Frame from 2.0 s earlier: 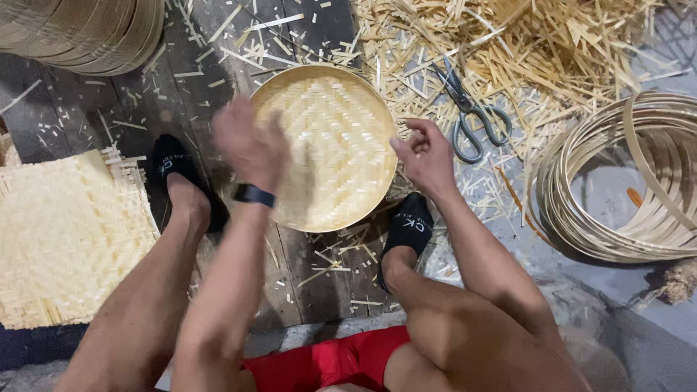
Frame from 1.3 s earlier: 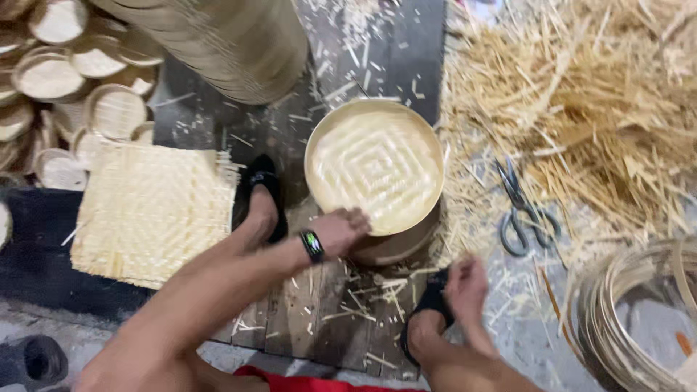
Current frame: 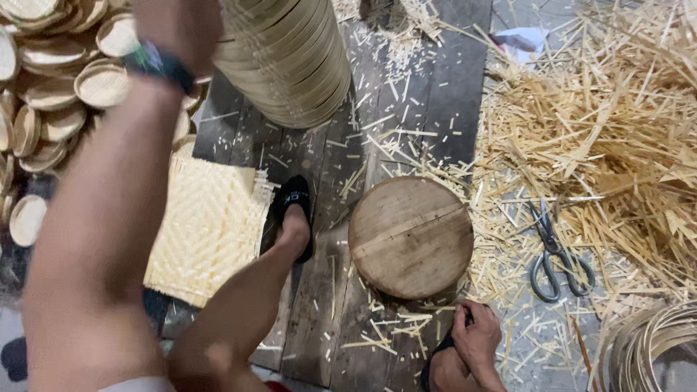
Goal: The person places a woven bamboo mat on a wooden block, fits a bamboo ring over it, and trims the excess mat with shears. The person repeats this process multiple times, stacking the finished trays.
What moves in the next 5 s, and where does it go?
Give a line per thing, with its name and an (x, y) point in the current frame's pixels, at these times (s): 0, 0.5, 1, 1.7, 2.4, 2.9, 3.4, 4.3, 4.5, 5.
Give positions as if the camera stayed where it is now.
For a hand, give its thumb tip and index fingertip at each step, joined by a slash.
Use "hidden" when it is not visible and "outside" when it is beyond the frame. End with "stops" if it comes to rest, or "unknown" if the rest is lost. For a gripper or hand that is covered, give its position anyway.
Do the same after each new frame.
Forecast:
woven bamboo mat: (203, 231) (203, 231) (183, 233) (173, 226) (421, 249) (419, 242) (452, 257) (392, 238) (385, 235) (414, 242)
left hand: (210, 18)/(213, 13) (257, 260)/(230, 248) (255, 273)/(215, 248) (195, 256)/(198, 250) (377, 326)/(392, 308) (360, 238)/(350, 235) (407, 295)/(407, 292) (343, 244)/(331, 234) (340, 238)/(315, 217) (444, 249)/(440, 230)
right hand: (459, 311)/(461, 306) (463, 315)/(465, 310) (460, 311)/(462, 306) (463, 310)/(464, 305) (493, 270)/(490, 265) (466, 270)/(486, 258) (414, 281)/(423, 248) (609, 330)/(657, 327) outside outside

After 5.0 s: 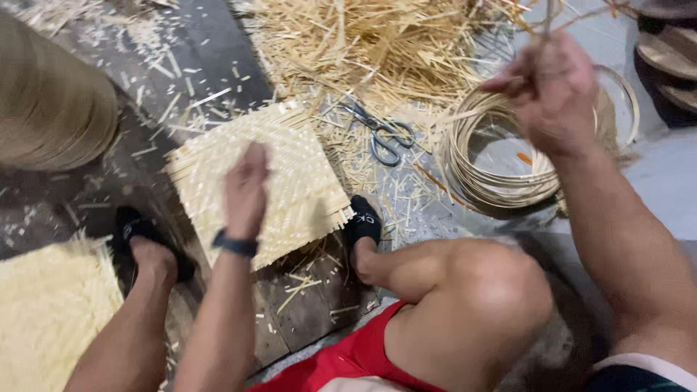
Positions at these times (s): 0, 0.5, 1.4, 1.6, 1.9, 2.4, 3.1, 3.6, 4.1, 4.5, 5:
bamboo ring: (547, 38) (237, 116) (252, 169) (257, 175) (258, 175) (257, 176) (256, 176) (258, 171) (259, 172) (262, 173) (265, 178)
left hand: (256, 150)/(254, 142) (135, 168)/(161, 161) (195, 201)/(191, 198) (207, 209)/(199, 209) (206, 206)/(197, 203) (208, 204)/(202, 206) (209, 192)/(196, 188) (231, 116)/(231, 114) (234, 117)/(236, 118) (237, 116)/(239, 128) (231, 116)/(231, 128)
right hand: (541, 53)/(521, 69) (342, 27)/(329, 59) (315, 141)/(316, 131) (318, 151)/(316, 143) (318, 149)/(319, 143) (316, 154)/(317, 148) (307, 156)/(312, 145) (275, 254)/(257, 214) (251, 186)/(248, 162) (256, 116)/(263, 119) (277, 113)/(294, 137)

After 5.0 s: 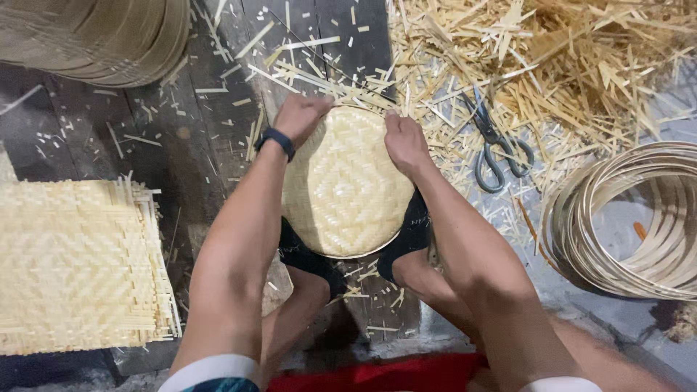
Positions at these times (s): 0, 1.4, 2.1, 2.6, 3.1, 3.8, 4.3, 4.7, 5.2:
woven bamboo mat: (347, 181) (340, 168) (354, 167) (356, 186) (356, 202) (350, 189) (352, 179) stops
bamboo ring: (347, 182) (340, 174) (353, 161) (356, 187) (356, 203) (347, 190) (349, 180) stops
round wooden block: hidden hidden (351, 140) (357, 186) (356, 202) (349, 190) (351, 181) stops
metal shears: (492, 139) (492, 139) (492, 139) (492, 139) (492, 139) (483, 161) (485, 176) (460, 191) (441, 162)
left hand: (332, 95)/(325, 104) (239, 187)/(241, 187) (222, 163)/(248, 147) (315, 181)/(278, 172) (327, 212)/(291, 181) (397, 196)/(369, 153) (396, 194)/(378, 150) (397, 195)/(380, 149) (392, 204)/(384, 153)
right hand: (388, 104)/(392, 134) (483, 184)/(501, 170) (477, 126)/(439, 131) (400, 165)/(418, 138) (367, 194)/(366, 153) (482, 192)/(504, 173) (472, 222)/(472, 198) (454, 215)/(470, 198) (442, 179)/(462, 164)

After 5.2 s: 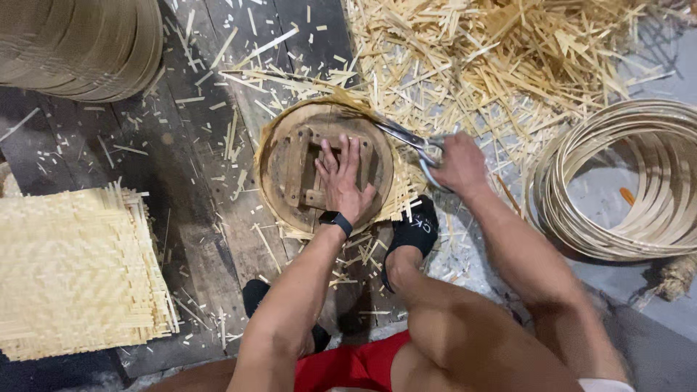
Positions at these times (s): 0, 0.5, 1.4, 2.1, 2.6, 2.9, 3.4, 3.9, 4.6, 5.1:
woven bamboo mat: (329, 167) (329, 171) (320, 173) (325, 178) (322, 176) (319, 176) (322, 177) stops
bamboo ring: (327, 168) (327, 171) (320, 174) (325, 179) (323, 177) (322, 177) (323, 178) stops
round wooden block: (328, 168) (327, 171) (321, 175) (326, 179) stops
metal shears: (416, 144) (385, 128) (379, 130) (405, 138) (397, 141) (408, 143) (402, 140) (396, 139) (386, 138) (398, 139)
left hand: (372, 188)/(355, 138) (359, 204)/(362, 153) (369, 193)/(336, 157) (350, 231)/(349, 180) (367, 178)/(314, 148) (363, 198)/(328, 150) (355, 216)/(344, 159) (342, 229)/(356, 173) (364, 198)/(328, 161) (354, 224)/(341, 174)
right hand: (417, 159)/(435, 143) (398, 147)/(425, 132) (405, 147)/(417, 134) (424, 137)/(426, 133) (405, 158)/(421, 133) (405, 159)/(422, 142) (403, 150)/(415, 137) (400, 151)/(419, 141) (401, 132)/(413, 131) (415, 153)/(422, 138)

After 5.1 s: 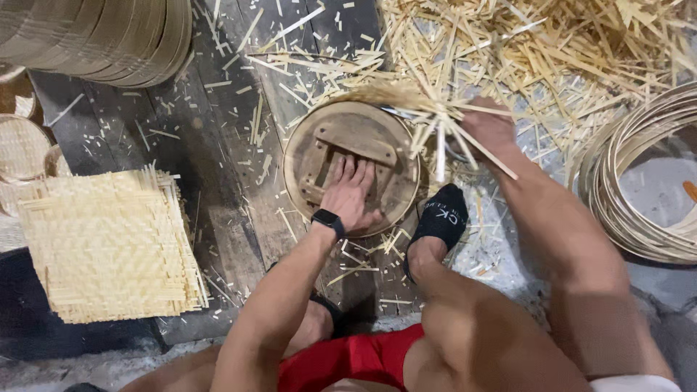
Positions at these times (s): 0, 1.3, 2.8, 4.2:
woven bamboo mat: (352, 167) (350, 171) (343, 181) (354, 147)
bamboo ring: (352, 168) (350, 172) (343, 181) (354, 147)
round wooden block: (352, 168) (350, 172) (346, 183) (354, 146)
metal shears: (430, 123) (406, 115) (474, 134) (474, 134)
left hand: (380, 212)/(368, 160) (343, 214)/(366, 187) (390, 126)/(380, 123) (336, 211)/(330, 211)
right hand: (448, 138)/(456, 122) (432, 126)/(444, 121) (402, 180)/(411, 184) (414, 170)/(420, 168)

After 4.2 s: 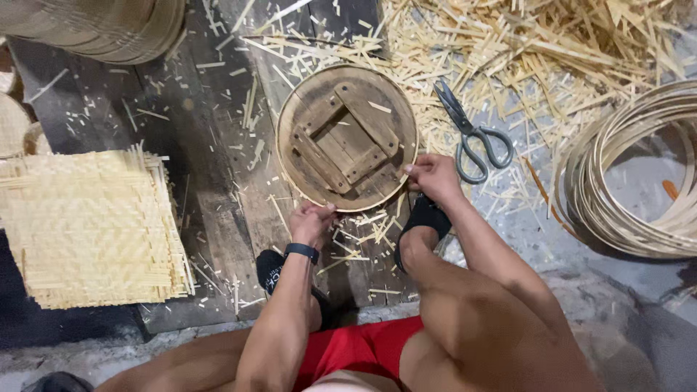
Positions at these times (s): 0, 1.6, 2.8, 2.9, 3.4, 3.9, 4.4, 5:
woven bamboo mat: (347, 137) (327, 126) hidden hidden hidden hidden hidden hidden
bamboo ring: (347, 137) (327, 126) hidden hidden hidden hidden hidden hidden
round wooden block: (347, 137) hidden (332, 125) stops
woven bamboo mat: (93, 228) (93, 228) (93, 228) (93, 228) (93, 228) (93, 228) (93, 228) (72, 216)
left hand: (327, 202)/(321, 201) (299, 98)/(279, 78) unknown
right hand: (407, 162)/(412, 161) (418, 180)/(420, 184) (420, 164)/(423, 171) (420, 165)/(422, 171) (420, 165)/(421, 172) (419, 163)/(420, 166) (421, 160)/(423, 164) (423, 159)/(425, 162)

